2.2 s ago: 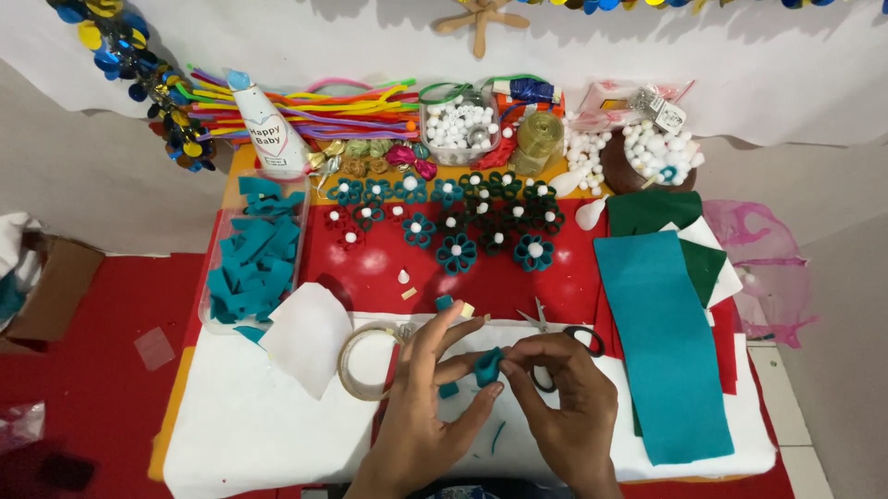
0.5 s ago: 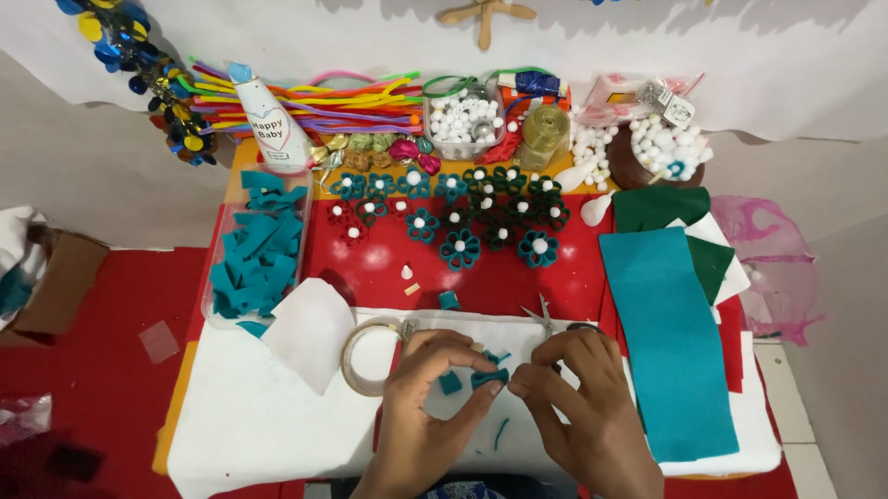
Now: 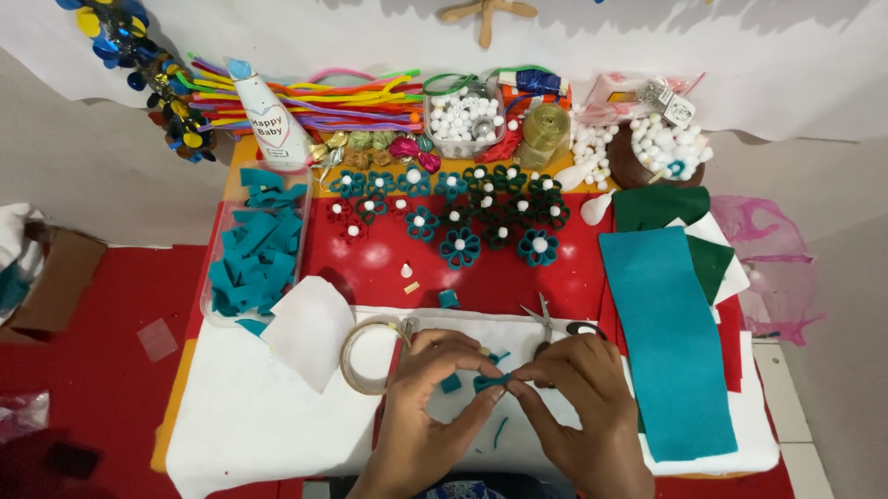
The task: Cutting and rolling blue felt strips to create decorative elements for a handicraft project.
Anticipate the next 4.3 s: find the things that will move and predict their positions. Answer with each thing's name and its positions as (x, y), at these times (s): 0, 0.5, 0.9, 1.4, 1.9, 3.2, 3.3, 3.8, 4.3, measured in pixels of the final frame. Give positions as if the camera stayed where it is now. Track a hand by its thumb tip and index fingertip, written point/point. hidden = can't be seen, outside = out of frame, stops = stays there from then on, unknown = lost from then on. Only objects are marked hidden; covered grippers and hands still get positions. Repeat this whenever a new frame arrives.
teal felt strip: (491, 383) (496, 389) (501, 389) (510, 340) stops
small piece of yellowish tape: hidden hidden hidden hidden hidden hidden hidden (555, 348) (531, 313)
left hand: (500, 386)/(497, 374) (504, 389)/(503, 384) (511, 393)/(509, 366) (455, 372)/(462, 325) (431, 387)/(430, 358) (418, 362)/(414, 324) (371, 333)/(365, 301) (265, 245)/(273, 232) (392, 358)/(397, 344)
right hand: (507, 384)/(518, 374) (510, 390)/(520, 368) (519, 381)/(524, 378) (520, 346)/(529, 340) (528, 347)/(544, 335) (506, 358)/(501, 355) (519, 354)/(513, 351) (550, 359)/(556, 344) (519, 368)/(534, 328)

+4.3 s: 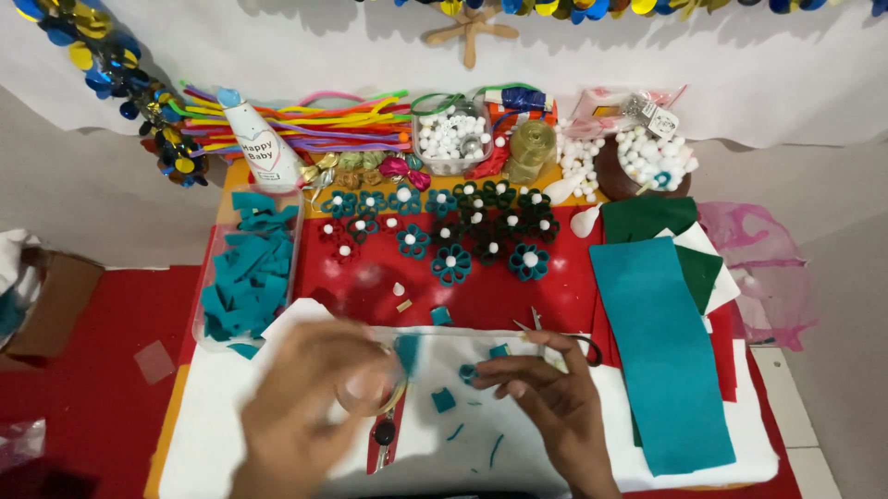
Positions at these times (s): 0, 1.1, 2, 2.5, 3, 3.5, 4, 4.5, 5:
teal felt strip: (407, 355) (478, 396) (465, 399) (472, 411) (476, 423) (487, 403) (495, 386) (492, 351) (474, 351)
small piece of yellowish tape: (520, 327) (520, 360) hidden hidden hidden hidden hidden hidden hidden
left hand: (378, 379)/(383, 364) (473, 398)/(466, 397) (472, 399)/(476, 380) (476, 407)/(482, 394) (480, 417)/(490, 410) (485, 428)/(500, 418) (461, 426)/(481, 371) (353, 388)/(351, 347) (330, 375)/(306, 340)
right hand: (510, 383)/(523, 341) (488, 405)/(524, 355) (510, 396)/(516, 384) (489, 405)/(497, 393) (490, 408)/(515, 404) (491, 417)/(498, 404) (503, 391)/(514, 383) (500, 361)/(505, 352) (517, 365)/(521, 343)

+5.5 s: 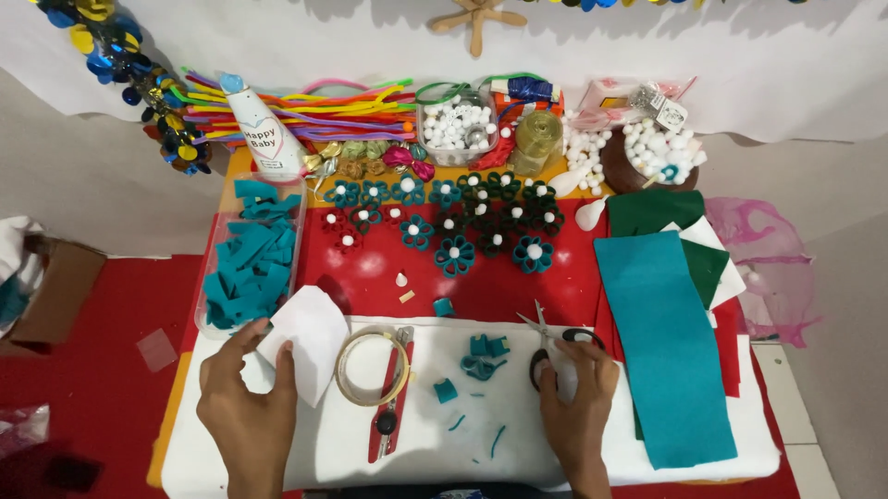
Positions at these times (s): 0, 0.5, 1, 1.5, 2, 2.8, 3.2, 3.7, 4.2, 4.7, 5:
roll of yellowish tape: (372, 369) (375, 363) (434, 362) (471, 369) (484, 373) (461, 375) (456, 373) (462, 383) (383, 363) stops
black-handled scissors: (552, 340) (559, 351) (565, 350) (565, 350) (565, 350) (568, 356) (566, 399) (531, 393) (547, 378) (538, 406) (544, 418)
small piece of yellowish tape: hidden hidden hidden hidden hidden hidden hidden hidden (505, 342) (495, 384) (494, 396)
left hand: (286, 348)/(259, 321) (398, 381)/(404, 366) (433, 400)/(435, 384) (487, 411)/(485, 386) (487, 398)/(488, 378) (467, 394)/(463, 369) (463, 390)/(458, 365) (475, 403)/(472, 376) (410, 381)/(408, 359) (490, 384)/(494, 373) (495, 386)/(496, 391)
right hand: (546, 366)/(560, 340) (555, 374)/(586, 347) (479, 395)/(483, 351) (512, 370)/(504, 367) (523, 382)/(520, 383) (569, 384)/(594, 355) (535, 455)/(558, 377) (511, 436)/(545, 386) (546, 395)/(562, 398) (526, 438)/(565, 420) (527, 451)/(563, 428)

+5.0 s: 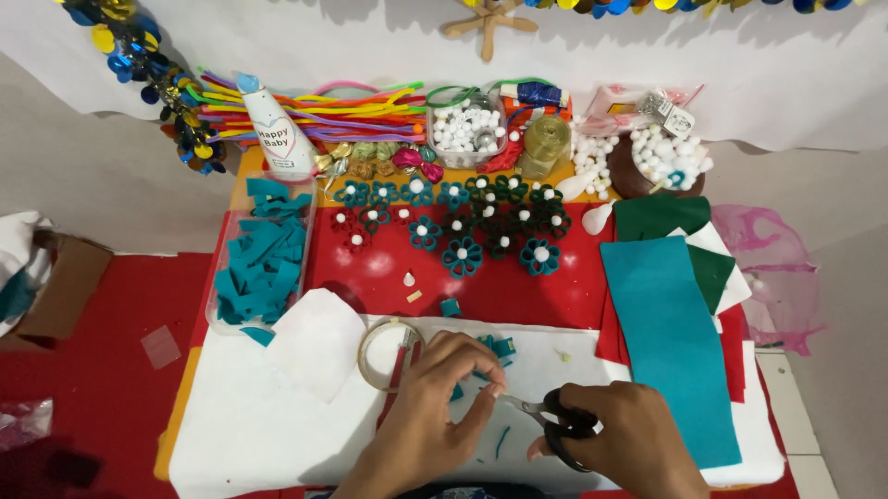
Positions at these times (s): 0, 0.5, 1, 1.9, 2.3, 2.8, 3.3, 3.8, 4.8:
roll of yellowish tape: (391, 355) (391, 355) (391, 355) (391, 355) (391, 355) (386, 346) (379, 342) stops
black-handled scissors: (545, 416) (537, 414) (527, 420) (529, 421) (541, 405) (567, 348) stops
white paper sheet: (316, 342) (316, 342) (316, 342) (316, 342) (316, 342) (316, 342) (302, 343) (314, 369) (314, 369)
small piece of yellowish tape: (497, 392) (496, 354) (505, 375) (470, 354) (429, 335) hidden hidden hidden hidden
left hand: (498, 380)/(499, 386) (496, 363)/(493, 350) (500, 385)/(497, 378) (488, 384)/(469, 353) (445, 350)/(430, 337) (409, 378)/(392, 309) (403, 364)/(395, 314) (416, 369)/(395, 321) (251, 278)/(230, 218)
right hand: (528, 449)/(565, 427) (492, 467)/(536, 430) (485, 456)/(531, 434) (502, 453)/(545, 437) (517, 431)/(549, 417) (546, 388)/(577, 358) (478, 380)/(477, 360) (458, 381)/(462, 365) (521, 384)/(532, 360)

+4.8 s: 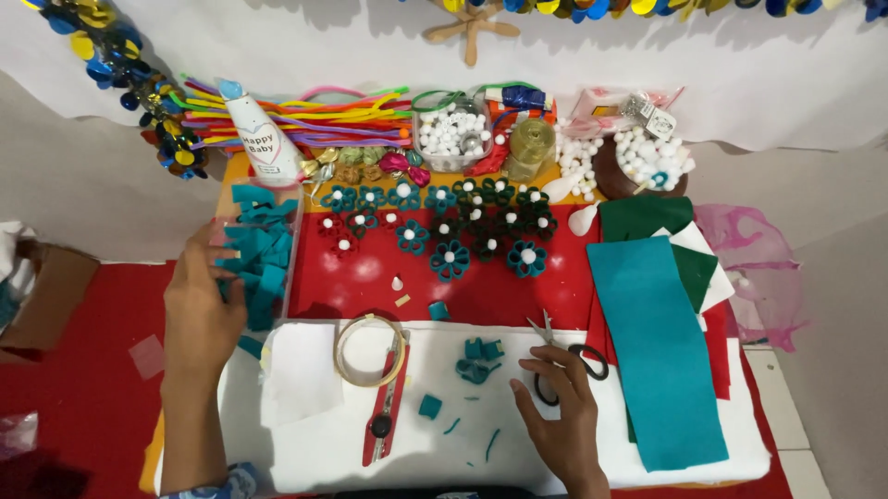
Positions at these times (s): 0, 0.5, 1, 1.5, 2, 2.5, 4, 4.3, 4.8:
teal felt strip: hidden hidden (220, 284) (281, 311) (269, 304) (334, 322) (475, 360) (484, 379) (497, 396)
teal felt strip: hidden hidden hidden (310, 287) (295, 276) (315, 286) stops
small piece of yellowish tape: hidden (184, 244) (199, 251) (253, 283) (211, 281) (276, 295) (466, 307) (492, 329) (507, 341)
left hand: (239, 284)/(216, 223) (219, 270)/(167, 235) (225, 270)/(182, 246) (273, 316)/(235, 286) (263, 305)/(188, 283) (317, 326)/(246, 296) (464, 357)/(446, 306) (482, 378)/(479, 327) (488, 389)/(491, 339)
right hand: (513, 384)/(523, 359) (507, 386)/(513, 366) (462, 389)/(463, 367) (304, 304)/(314, 284) (291, 284)/(299, 280) (339, 283)/(321, 265) (483, 362)/(512, 350) (505, 338)/(503, 325) (523, 344)/(517, 346)

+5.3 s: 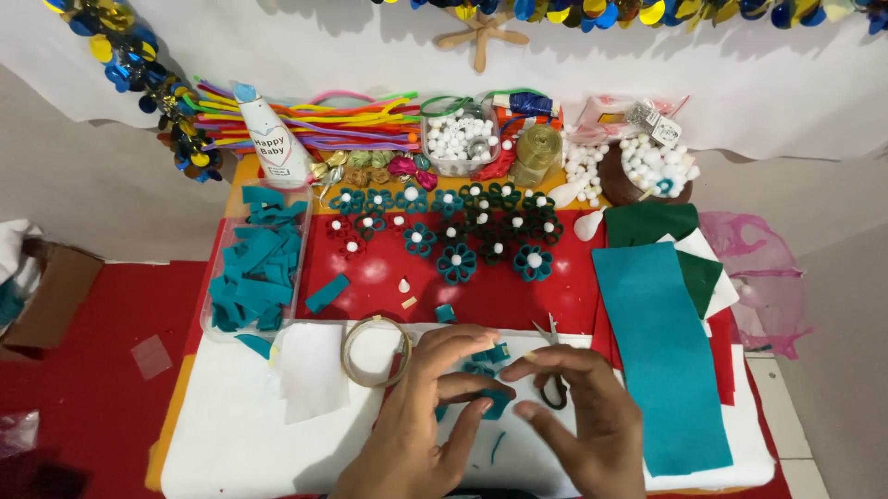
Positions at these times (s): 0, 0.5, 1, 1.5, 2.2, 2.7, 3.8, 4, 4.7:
teal felt strip: (494, 403) (498, 382) (496, 379) (491, 384) (503, 390) (500, 389) (514, 351) (486, 345) (479, 353)
small piece of yellowish tape: hidden hidden hidden hidden hidden hidden hidden (445, 353) (471, 369)
left hand: (478, 393)/(487, 339) (519, 411)/(484, 319) (506, 383)/(508, 367) (502, 393)/(503, 352) (510, 395)/(512, 355) (507, 400)/(479, 354) (476, 393)/(459, 345) (443, 377)/(445, 353) (445, 375)/(473, 361)
right hand: (511, 404)/(530, 357) (521, 386)/(563, 349) (534, 386)/(538, 377) (518, 382)/(523, 376) (524, 379)/(560, 373) (546, 386)/(549, 372) (534, 361)/(539, 357) (498, 344)/(499, 336) (494, 369)/(495, 347)

